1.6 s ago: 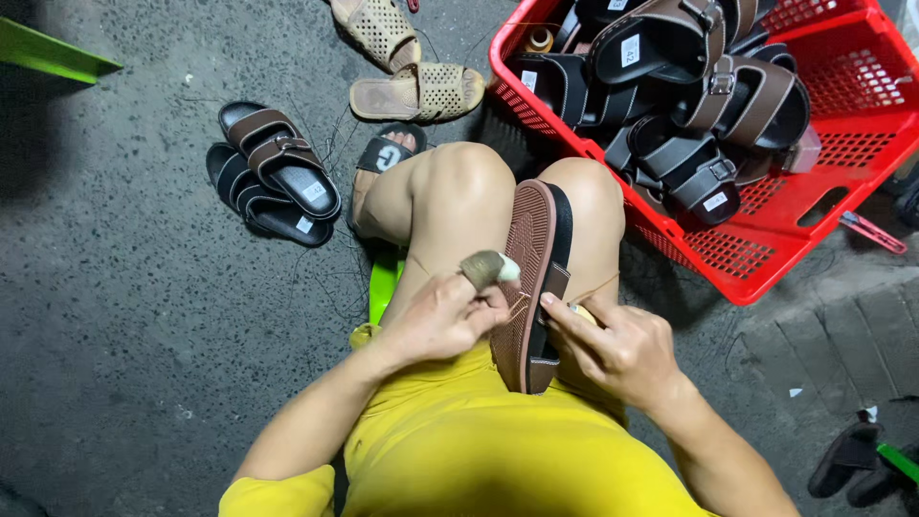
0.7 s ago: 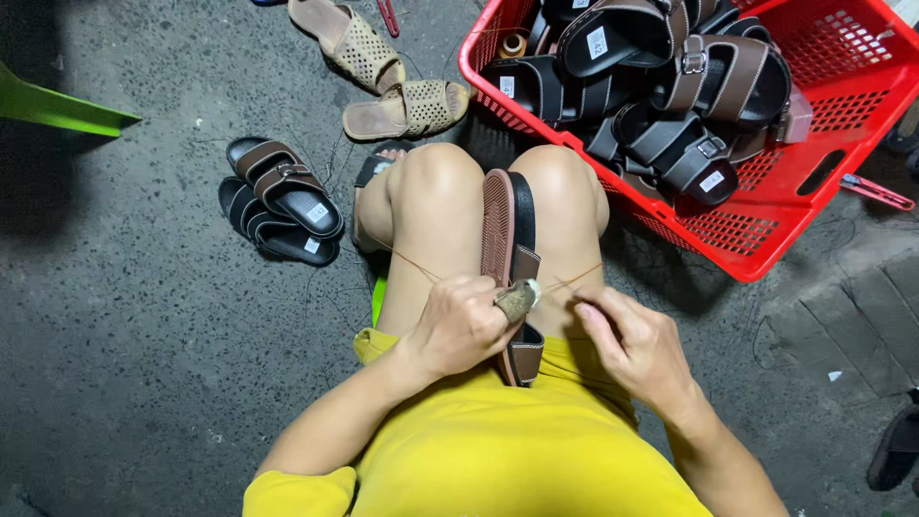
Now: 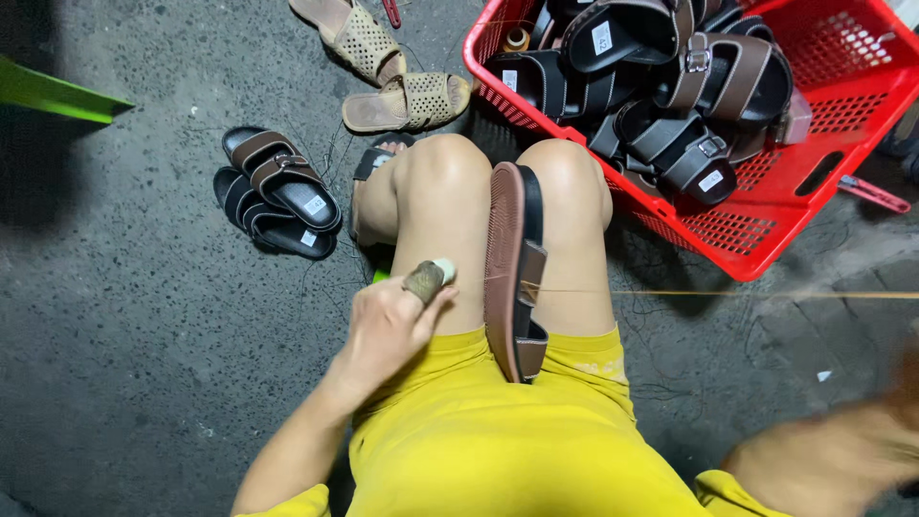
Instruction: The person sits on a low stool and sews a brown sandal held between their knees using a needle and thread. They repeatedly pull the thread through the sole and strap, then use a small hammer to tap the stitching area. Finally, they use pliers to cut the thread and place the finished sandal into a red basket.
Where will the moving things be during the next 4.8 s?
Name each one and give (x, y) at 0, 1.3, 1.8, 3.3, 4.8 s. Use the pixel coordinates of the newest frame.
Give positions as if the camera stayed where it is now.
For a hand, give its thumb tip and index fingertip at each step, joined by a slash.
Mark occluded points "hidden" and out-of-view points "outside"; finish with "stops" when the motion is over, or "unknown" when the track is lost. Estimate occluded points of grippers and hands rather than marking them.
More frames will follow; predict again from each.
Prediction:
wooden-handled sewing awl: hidden (581, 285) (578, 281) (585, 313) (577, 298)
tan sewing thread: (675, 293) (493, 261) (528, 268) (563, 275) (527, 281)
left hand: (458, 297)/(435, 298) (482, 251)/(473, 182) (512, 308)/(511, 193) (484, 243)/(459, 256) (475, 188)/(484, 206)
right hand: outside/(902, 335) (565, 299)/(538, 271) (563, 300)/(531, 273) (604, 325)/(580, 304) (563, 319)/(569, 265)

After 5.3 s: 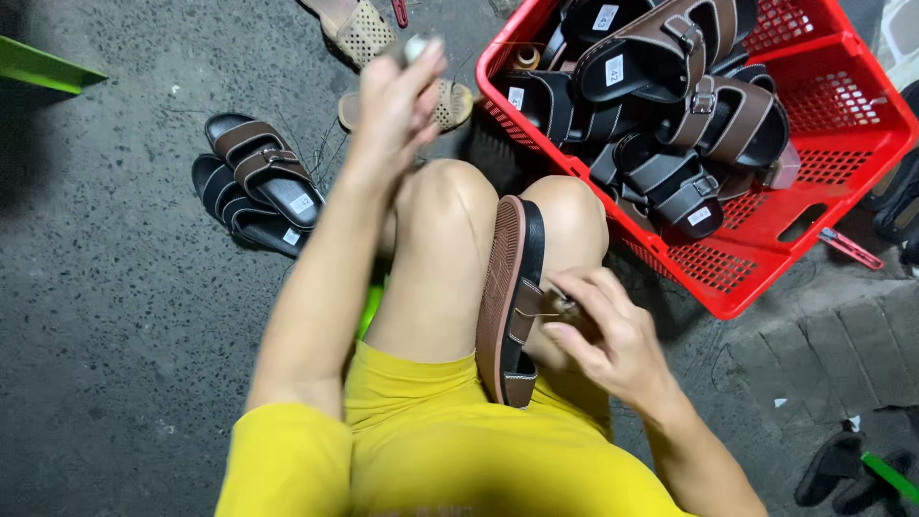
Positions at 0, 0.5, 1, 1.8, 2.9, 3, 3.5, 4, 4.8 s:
wooden-handled sewing awl: (564, 303) (576, 318) (559, 305) (563, 309) (582, 338) (577, 348) (591, 360) (581, 360) (578, 341)
tan sewing thread: (471, 230) (528, 310) (528, 310) (405, 267) (565, 318) (563, 319) (556, 318) (542, 323) (529, 329)
left hand: (445, 51)/(434, 72) (503, 335)/(505, 221) (525, 340)/(516, 232) (493, 302)/(492, 299) (525, 336)/(502, 332) (519, 348)/(493, 336) (501, 359)/(474, 347) (507, 359)/(478, 353) (555, 163)/(546, 180)
right hand: (550, 322)/(548, 285) (565, 337)/(537, 310) (541, 322)/(528, 296) (547, 322)/(530, 303) (572, 348)/(563, 330) (563, 353)/(555, 337) (587, 367)/(571, 354) (578, 362)/(564, 349) (543, 352)/(545, 348)

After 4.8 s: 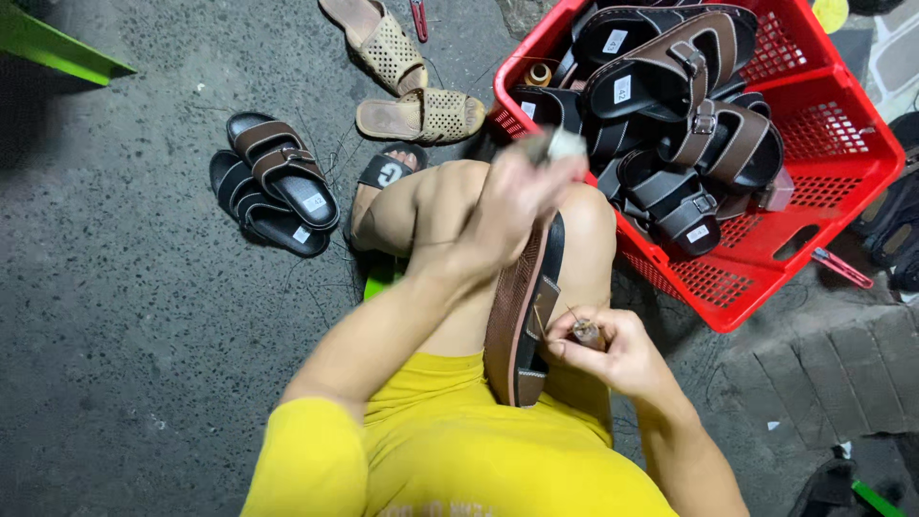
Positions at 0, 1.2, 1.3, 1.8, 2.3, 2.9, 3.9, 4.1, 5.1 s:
brown sandal with black footbed: (524, 309) (528, 293) (525, 292) (523, 294) (524, 291) (524, 303) (524, 303) (524, 303) (528, 290)
wooden-handled sewing awl: (586, 333) (593, 303) (584, 295) (578, 295) (579, 295) (648, 269) (828, 436) (883, 397) (590, 289)
tan sewing thread: (541, 316) (584, 232) (584, 232) (563, 240) (527, 282) (562, 316) (662, 340) (621, 320) (481, 233)
left hand: (577, 153)/(568, 170) (543, 319)/(539, 212) (547, 315)/(536, 217) (507, 320)/(510, 321) (519, 275)/(502, 280) (495, 268)/(462, 281) (497, 299)/(496, 271) (468, 308)/(444, 311) (481, 178)/(453, 134)
right hand: (551, 343)/(554, 340) (571, 316)/(548, 287) (562, 309)/(546, 284) (555, 304)/(546, 289) (574, 310)/(557, 290) (630, 284)/(637, 243) (788, 432)/(767, 396) (808, 402)/(772, 386) (579, 307)/(558, 280)

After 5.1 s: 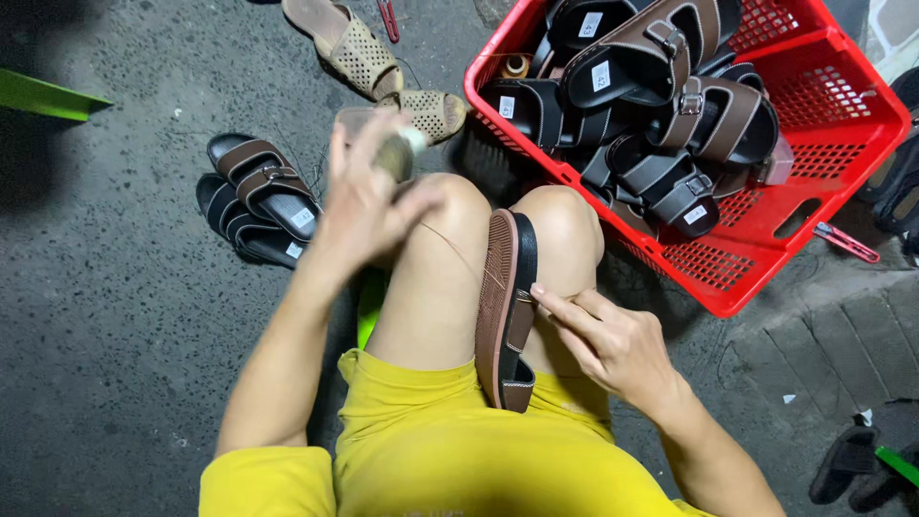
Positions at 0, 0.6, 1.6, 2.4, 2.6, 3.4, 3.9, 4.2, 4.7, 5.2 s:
brown sandal with black footbed: (507, 309) (501, 312) (497, 310) (509, 316) (512, 316) (506, 332) (516, 312) (506, 319) (509, 326) (481, 332)
wooden-handled sewing awl: (570, 303) (569, 301) (552, 296) (595, 314) (568, 329) (580, 322) (578, 286) (556, 296) (558, 349) (529, 356)
tan sewing thread: (457, 251) (487, 272) (491, 287) (557, 300) (563, 303) (530, 308) (494, 182) (496, 284) (517, 329) (490, 344)
left hand: (449, 198)/(417, 153) (510, 335)/(507, 221) (485, 292)/(486, 281) (531, 311)/(508, 302) (512, 320)/(482, 322) (476, 329)/(482, 328) (520, 10)/(521, 36) (419, 223)/(419, 230) (516, 392)/(479, 383) (492, 385)/(459, 379)
right hand: (560, 322)/(537, 296) (556, 321)/(530, 299) (543, 314)/(520, 292) (593, 330)/(583, 314) (564, 338)/(559, 326) (564, 339)/(579, 285) (542, 296)/(543, 291) (527, 305)/(522, 296) (521, 340)/(526, 341) (494, 359)/(497, 350)

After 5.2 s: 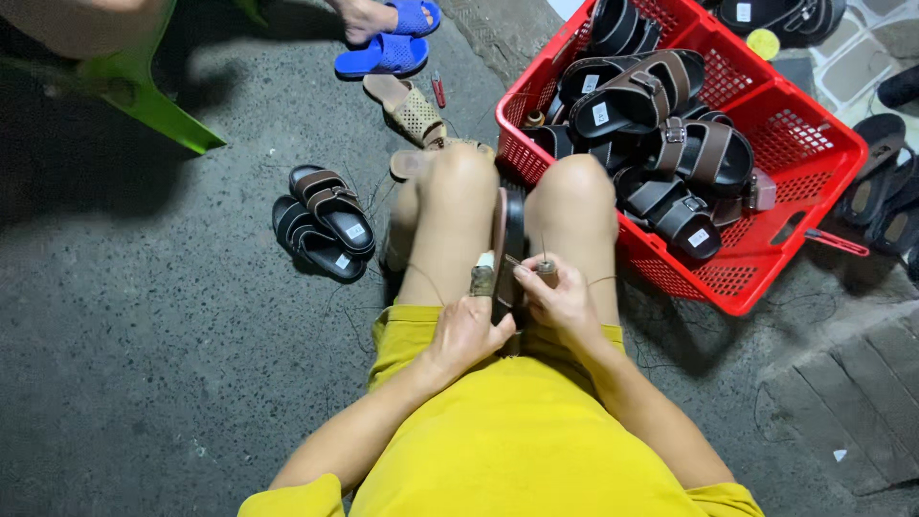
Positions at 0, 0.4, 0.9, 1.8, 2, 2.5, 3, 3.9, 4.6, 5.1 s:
brown sandal with black footbed: (507, 261) (518, 252) (519, 249) (509, 232) (516, 238) stops
wooden-handled sewing awl: (547, 270) (674, 239) (568, 247) (550, 237) (552, 239) (621, 253) (574, 247) (564, 245) (831, 219) (559, 226)
tan sewing thread: (514, 261) (564, 231) (569, 232) (490, 215) (506, 214) (553, 237) (512, 221) (548, 239) (625, 237) (507, 146)
left hand: (516, 316)/(485, 319) (433, 240)/(421, 231) (527, 254)/(523, 172) (487, 224)/(499, 222) (496, 217)/(496, 219) (497, 216)/(487, 211) (447, 173)/(426, 193) (499, 223)/(495, 217) (489, 218)/(499, 217) (515, 51)/(523, 71)
right hand: (517, 271)/(520, 268) (676, 242)/(665, 209) (559, 268)/(537, 238) (548, 255)/(528, 235) (550, 254)/(530, 237) (636, 268)/(612, 247) (572, 256)/(559, 252) (563, 251)/(553, 249) (852, 206)/(829, 206) (535, 244)/(533, 234)

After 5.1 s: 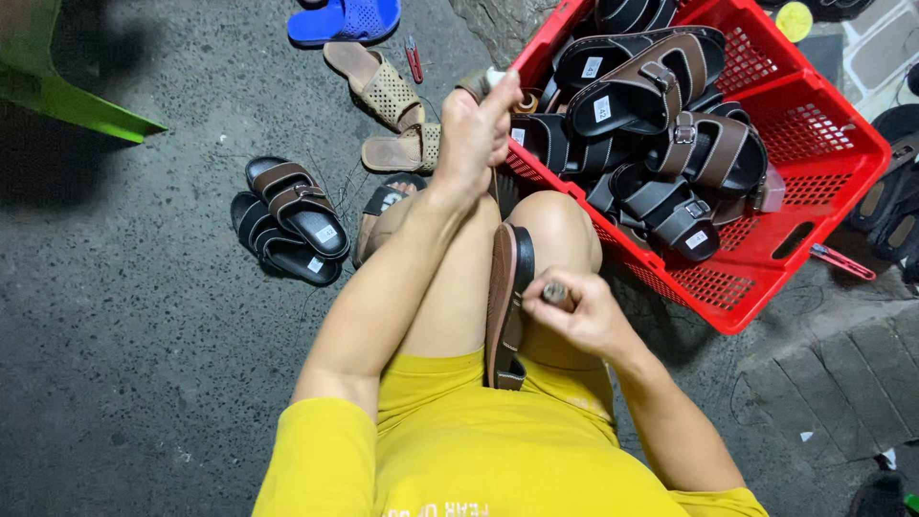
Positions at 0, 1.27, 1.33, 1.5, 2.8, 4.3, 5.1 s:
wooden-handled sewing awl: (556, 294) (552, 288) (554, 290) (554, 293) (593, 304) (878, 322) (595, 266)
tan sewing thread: (497, 201) (501, 276) (495, 291) (495, 309) (541, 292) (678, 301) (505, 273)
left hand: (507, 84)/(517, 108) (503, 295)/(489, 267) (491, 303)/(470, 298) (484, 320)/(460, 331) (496, 289)/(492, 247) (475, 313)/(477, 310) (450, 122)/(436, 151)
right hand: (528, 312)/(526, 303) (540, 304)/(527, 289) (542, 306)/(530, 290) (545, 307)/(530, 291) (606, 325)/(578, 298) (884, 324)/(884, 313) (594, 274)/(586, 241)

